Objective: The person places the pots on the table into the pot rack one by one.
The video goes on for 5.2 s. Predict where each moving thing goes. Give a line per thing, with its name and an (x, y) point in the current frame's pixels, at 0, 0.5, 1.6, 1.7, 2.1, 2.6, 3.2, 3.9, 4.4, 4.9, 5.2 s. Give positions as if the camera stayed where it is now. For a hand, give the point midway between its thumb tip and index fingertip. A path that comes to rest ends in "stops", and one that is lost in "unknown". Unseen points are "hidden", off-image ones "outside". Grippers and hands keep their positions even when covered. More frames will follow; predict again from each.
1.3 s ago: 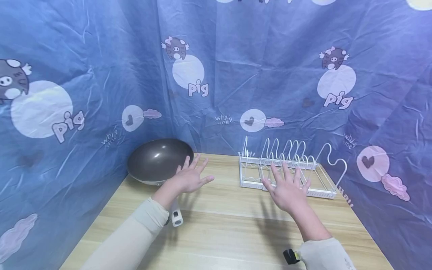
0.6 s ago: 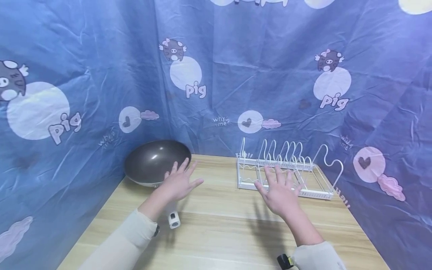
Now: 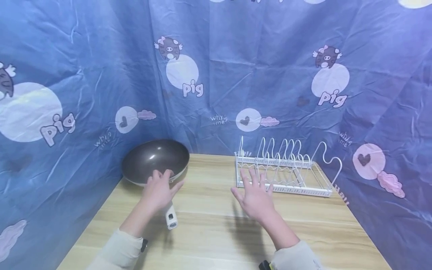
white frying pan with dark interior: (155, 163) (155, 163) (156, 163) (156, 164) (156, 163) (157, 163) (160, 162) (170, 147) (180, 146) (187, 144) (191, 141)
left hand: (181, 178) (166, 195) (172, 191) (172, 191) (172, 190) (171, 190) (176, 190) (185, 181) (194, 181) (201, 183) (203, 182)
right hand: (241, 178) (214, 190) (174, 213) (171, 214) (168, 213) (168, 211) (170, 212) (178, 209) (187, 208) (194, 211) (196, 210)

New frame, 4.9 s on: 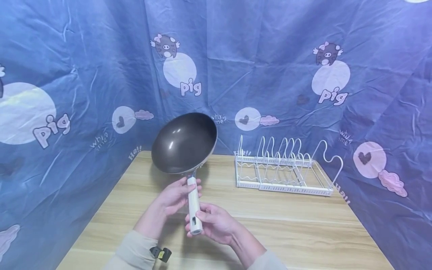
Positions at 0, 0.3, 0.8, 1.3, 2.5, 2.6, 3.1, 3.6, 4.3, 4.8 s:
white frying pan with dark interior: (185, 145) (189, 141) (193, 138) (198, 138) (209, 132) (210, 131) (220, 127) (235, 121) (258, 117) (266, 120)
left hand: (200, 184) (202, 183) (209, 187) (212, 187) (220, 184) (221, 184) (228, 183) (240, 180) (258, 176) (264, 178)
right hand: (193, 213) (195, 212) (197, 214) (203, 214) (213, 215) (214, 214) (219, 213) (229, 209) (244, 205) (250, 207)

